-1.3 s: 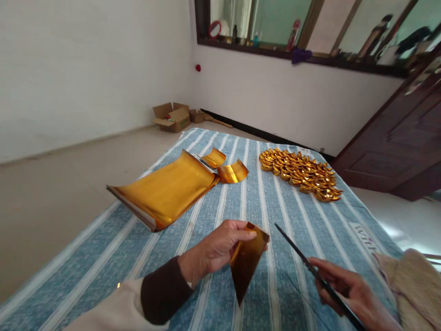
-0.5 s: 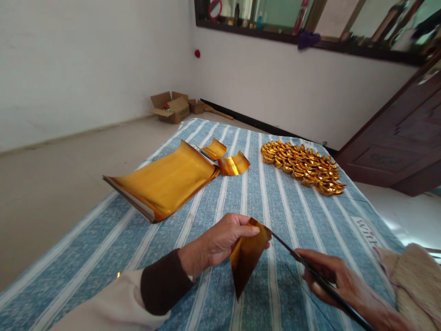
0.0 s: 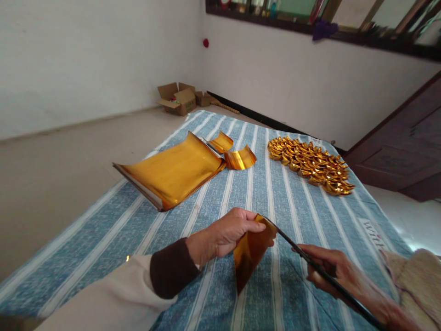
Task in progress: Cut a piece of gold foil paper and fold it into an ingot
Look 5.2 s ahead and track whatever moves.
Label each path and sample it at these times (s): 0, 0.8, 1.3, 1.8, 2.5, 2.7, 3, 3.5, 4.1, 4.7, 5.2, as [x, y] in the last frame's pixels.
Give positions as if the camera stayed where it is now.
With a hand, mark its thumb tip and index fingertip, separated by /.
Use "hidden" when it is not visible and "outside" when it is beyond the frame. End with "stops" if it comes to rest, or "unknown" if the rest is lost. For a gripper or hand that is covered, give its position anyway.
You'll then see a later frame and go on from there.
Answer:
small gold foil piece: [252, 247] [252, 249] [252, 249] [252, 252] [251, 252] [251, 252] [252, 253] [251, 252] [251, 252] [247, 220] [245, 199]
black-handled scissors: [318, 268] [316, 267] [317, 268] [317, 269] [317, 269] [317, 269] [315, 267] [314, 267] [313, 267] [360, 262] [389, 259]
left hand: [269, 230]/[272, 233] [268, 232]/[272, 234] [269, 232]/[273, 236] [267, 227]/[273, 236] [267, 228]/[273, 238] [267, 228]/[274, 238] [268, 228]/[274, 238] [267, 228]/[274, 237] [267, 228]/[274, 238] [256, 199]/[260, 204] [250, 191]/[254, 186]
right hand: [301, 275]/[287, 261] [304, 275]/[286, 260] [305, 274]/[287, 265] [304, 275]/[288, 265] [306, 278]/[290, 268] [304, 279]/[293, 270] [301, 277]/[288, 263] [300, 279]/[299, 277] [300, 279]/[296, 271] unknown

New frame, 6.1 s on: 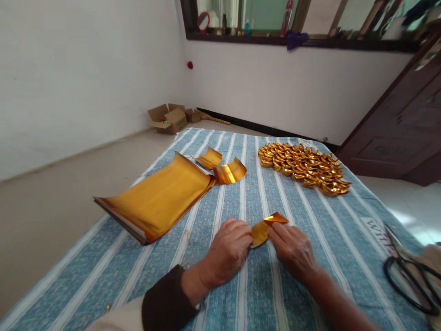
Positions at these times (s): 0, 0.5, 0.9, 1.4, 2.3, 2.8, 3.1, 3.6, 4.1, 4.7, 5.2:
left hand: [251, 241]/[257, 247] [252, 242]/[256, 246] [248, 237]/[245, 242] [249, 234]/[244, 237] [263, 269]/[262, 243] [257, 269]/[262, 244] [258, 269]/[263, 244] [259, 270]/[264, 244] [263, 270]/[265, 244] stops
right hand: [272, 233]/[269, 236] [262, 244]/[259, 249] [263, 235]/[260, 242] [262, 235]/[259, 243] [264, 235]/[262, 246] [264, 236]/[263, 248] [263, 235]/[262, 247] [264, 235]/[262, 247] [264, 235]/[263, 246] [265, 246]/[258, 247] [271, 255]/[259, 244]

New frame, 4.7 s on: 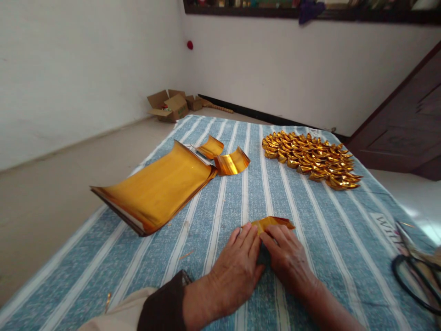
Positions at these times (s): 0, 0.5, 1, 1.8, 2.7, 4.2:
left hand: [261, 263]/[264, 236] [263, 263]/[263, 237] [265, 271]/[260, 236] [251, 264]/[249, 231] [249, 228]/[253, 227] [254, 227]/[255, 227]
right hand: [267, 241]/[260, 241] [273, 250]/[260, 238] [270, 249]/[261, 240] [267, 248]/[259, 241] [269, 247]/[260, 239] [278, 225]/[277, 224]

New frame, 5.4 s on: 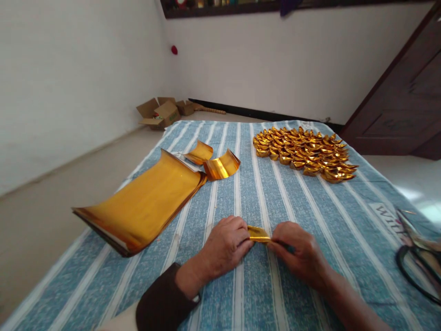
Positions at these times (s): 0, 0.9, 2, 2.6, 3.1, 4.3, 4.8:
left hand: [253, 241]/[253, 243] [252, 231]/[248, 240] [251, 230]/[248, 240] [244, 228]/[248, 232] [251, 250]/[259, 241] [244, 251]/[256, 242] [237, 250]/[250, 243]
right hand: [270, 242]/[273, 249] [270, 228]/[270, 234] [267, 230]/[264, 232] [261, 237]/[260, 241] [263, 236]/[262, 244] [268, 250]/[259, 240] [273, 249]/[260, 238]

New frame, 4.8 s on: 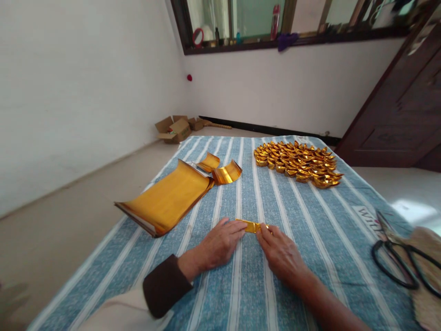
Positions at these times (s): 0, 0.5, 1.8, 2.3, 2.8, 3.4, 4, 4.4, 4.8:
small gold foil piece: [253, 227] [257, 228] [262, 228] [262, 228] [262, 228] [261, 229] [261, 228] [256, 226] [256, 227]
right hand: [267, 240]/[257, 231] [265, 240]/[255, 231] [269, 244]/[257, 236] [273, 243]/[257, 233] [269, 242]/[255, 233] [268, 241]/[256, 236] [274, 232]/[265, 228] [266, 230]/[265, 235] [267, 229]/[266, 222]

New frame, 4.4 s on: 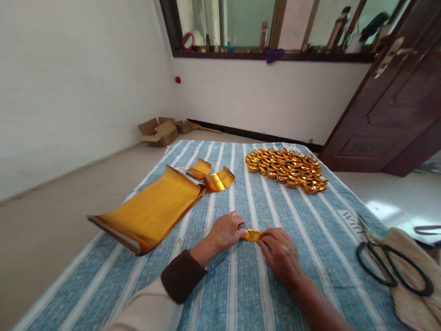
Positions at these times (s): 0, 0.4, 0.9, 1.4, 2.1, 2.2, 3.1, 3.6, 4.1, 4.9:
small gold foil piece: [252, 235] [251, 237] [257, 230] [248, 240] [251, 250] [252, 251] [250, 245] [248, 240] stops
left hand: [243, 230]/[241, 234] [241, 237]/[244, 232] [245, 228]/[247, 232] [246, 239]/[249, 242] [250, 249]/[249, 246] [249, 250]/[249, 246] [251, 252]/[250, 246] [251, 251]/[250, 244] [244, 244]/[250, 239] [248, 243]/[249, 234]
right hand: [262, 239]/[260, 245] [262, 238]/[261, 231] [268, 235]/[267, 238] [256, 258]/[251, 265] [258, 263]/[249, 261] [259, 262]/[251, 261] [256, 252]/[251, 256] [251, 244]/[254, 251] stops

